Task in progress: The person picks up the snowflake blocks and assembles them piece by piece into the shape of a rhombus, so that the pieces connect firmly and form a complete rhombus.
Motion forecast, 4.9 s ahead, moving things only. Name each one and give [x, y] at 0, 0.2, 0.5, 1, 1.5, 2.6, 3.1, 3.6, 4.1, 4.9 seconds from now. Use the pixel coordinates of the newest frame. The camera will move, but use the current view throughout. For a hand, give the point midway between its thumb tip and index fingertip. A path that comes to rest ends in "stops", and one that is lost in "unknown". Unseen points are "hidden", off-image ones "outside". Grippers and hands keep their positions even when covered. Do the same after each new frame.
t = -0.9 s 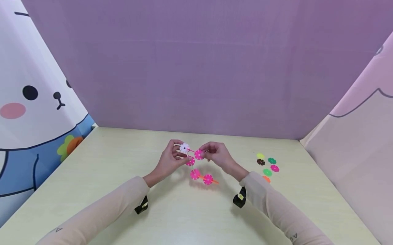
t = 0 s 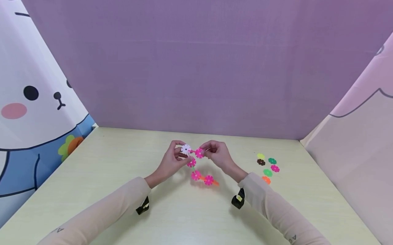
orange snowflake block: [266, 180] [266, 180] [266, 180] [266, 180] [266, 180] [266, 180] [266, 180] [266, 180] [265, 179] [248, 165]
right hand: [200, 151] [200, 151] [199, 152] [198, 153] [200, 151] [228, 155] [252, 167] [263, 180] [265, 179] [249, 165]

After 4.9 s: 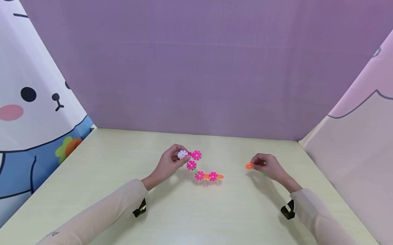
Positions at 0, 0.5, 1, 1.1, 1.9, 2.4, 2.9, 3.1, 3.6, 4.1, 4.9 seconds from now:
orange snowflake block: [249, 166] [228, 160] [211, 156] [209, 156] [205, 156] [205, 155] [205, 155] [204, 155] [203, 156] [201, 157] [199, 157]
right hand: [250, 167] [229, 161] [212, 157] [210, 157] [206, 157] [207, 157] [206, 157] [205, 157] [204, 158] [201, 159] [200, 159]

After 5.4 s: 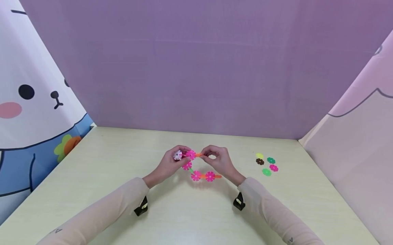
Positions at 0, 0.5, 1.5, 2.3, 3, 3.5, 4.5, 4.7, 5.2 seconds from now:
right hand: [199, 157] [199, 157] [198, 157] [199, 156] [229, 155] [252, 158] [258, 161] stops

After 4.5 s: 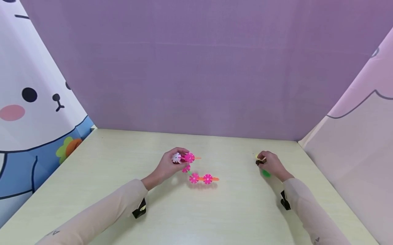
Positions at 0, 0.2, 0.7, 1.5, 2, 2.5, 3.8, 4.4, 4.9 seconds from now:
brown snowflake block: [260, 162] [260, 162] [257, 163] [225, 158] [208, 159] [205, 159] [204, 159] stops
right hand: [257, 163] [258, 163] [258, 161] [225, 156] [209, 157] [204, 156] stops

